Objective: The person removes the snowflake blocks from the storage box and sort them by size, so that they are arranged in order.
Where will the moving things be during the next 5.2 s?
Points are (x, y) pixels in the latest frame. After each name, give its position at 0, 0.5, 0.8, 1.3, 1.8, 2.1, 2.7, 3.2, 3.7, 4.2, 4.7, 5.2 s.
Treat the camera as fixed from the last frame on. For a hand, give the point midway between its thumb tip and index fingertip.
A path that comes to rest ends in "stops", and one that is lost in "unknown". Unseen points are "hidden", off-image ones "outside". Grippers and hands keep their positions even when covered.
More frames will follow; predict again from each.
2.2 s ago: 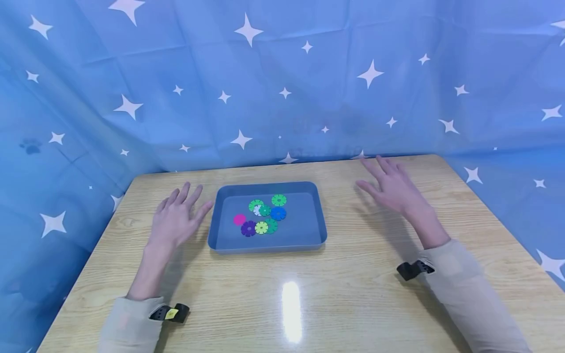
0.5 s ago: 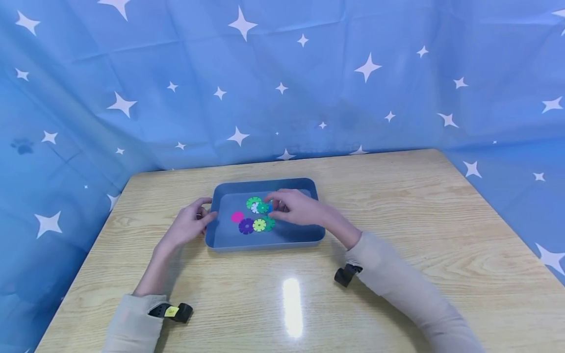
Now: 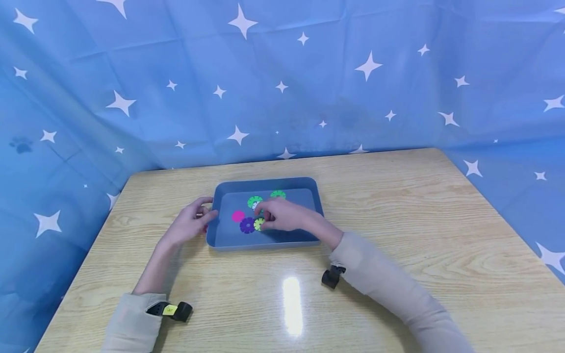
small yellow snowflake block: (259, 225) (262, 226) (268, 216) (297, 192) (328, 189) (326, 193) (324, 198) stops
right hand: (264, 225) (270, 226) (276, 219) (304, 192) (339, 187) (337, 192) (336, 195) (332, 180) (307, 180) (280, 193) (267, 202) (268, 203)

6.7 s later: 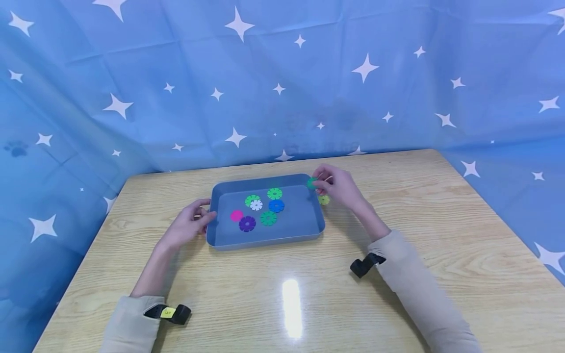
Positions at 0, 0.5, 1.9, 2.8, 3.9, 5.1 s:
small dark green snowflake block: (312, 183) (334, 191) (335, 198) stops
small white snowflake block: (256, 205) (256, 205) (256, 205) (256, 205) (256, 204) (279, 183)
right hand: (320, 182) (343, 189) (339, 186) (292, 189) (262, 205) (288, 183)

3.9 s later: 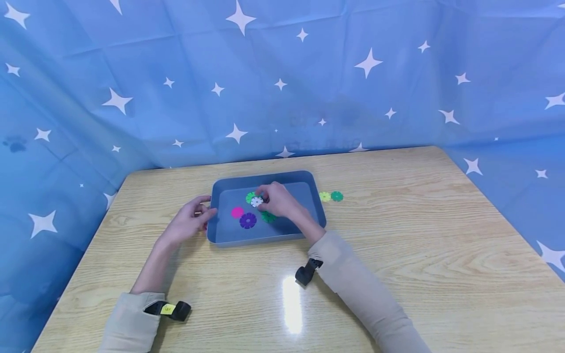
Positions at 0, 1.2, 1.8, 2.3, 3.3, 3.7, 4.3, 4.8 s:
small white snowflake block: (257, 201) (281, 180) (320, 177) (348, 186) (348, 195) stops
right hand: (262, 202) (289, 180) (329, 176) (358, 186) (359, 193) (356, 186) (328, 180) (292, 187)

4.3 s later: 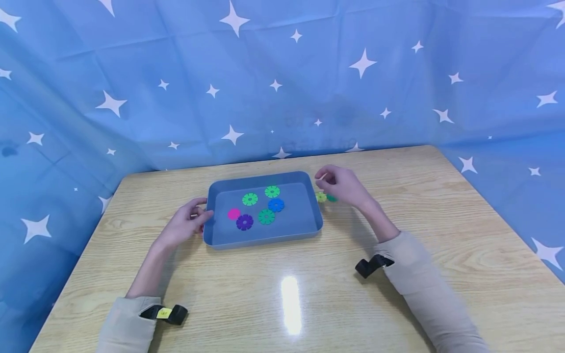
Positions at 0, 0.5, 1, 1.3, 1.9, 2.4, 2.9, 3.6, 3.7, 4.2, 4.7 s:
small pink snowflake block: (234, 214) (234, 214) (234, 214) (234, 214) (234, 215) (232, 211) (247, 200) (300, 178) (308, 176) (344, 177) (357, 191)
right hand: (324, 181) (288, 188) (256, 201) (244, 208) (239, 215) (240, 211) (254, 200) (307, 177) (316, 175) (352, 177) (366, 190)

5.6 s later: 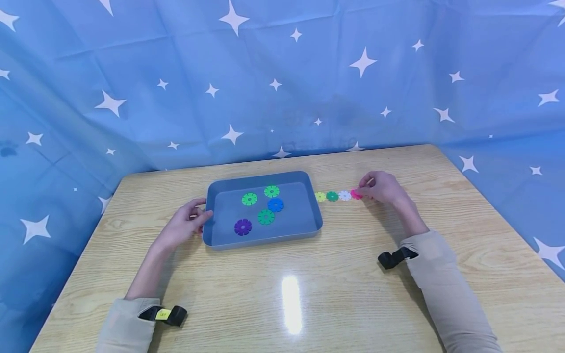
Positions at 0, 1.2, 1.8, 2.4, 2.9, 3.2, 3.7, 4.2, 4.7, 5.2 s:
large blue snowflake block: (275, 205) (275, 205) (275, 204) (276, 204) (303, 189) (325, 181) (362, 181) (371, 190) stops
right hand: (366, 190) (295, 190) (280, 205) (284, 202) (311, 189) (332, 179) (368, 178) (380, 188) (380, 190) (374, 181)

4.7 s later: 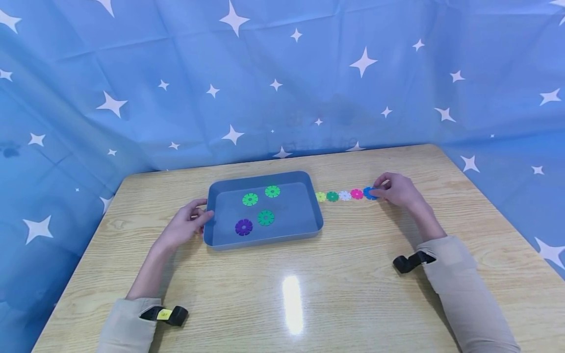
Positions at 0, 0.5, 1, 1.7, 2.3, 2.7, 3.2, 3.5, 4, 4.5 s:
large dark green snowflake block: (266, 218) (266, 218) (266, 218) (266, 218) (265, 218) (268, 211) (290, 191) (312, 180) (356, 179) (388, 188)
right hand: (381, 190) (374, 181) (340, 182) (287, 199) (272, 217) (275, 211) (295, 192) (317, 181) (362, 175) (393, 184)

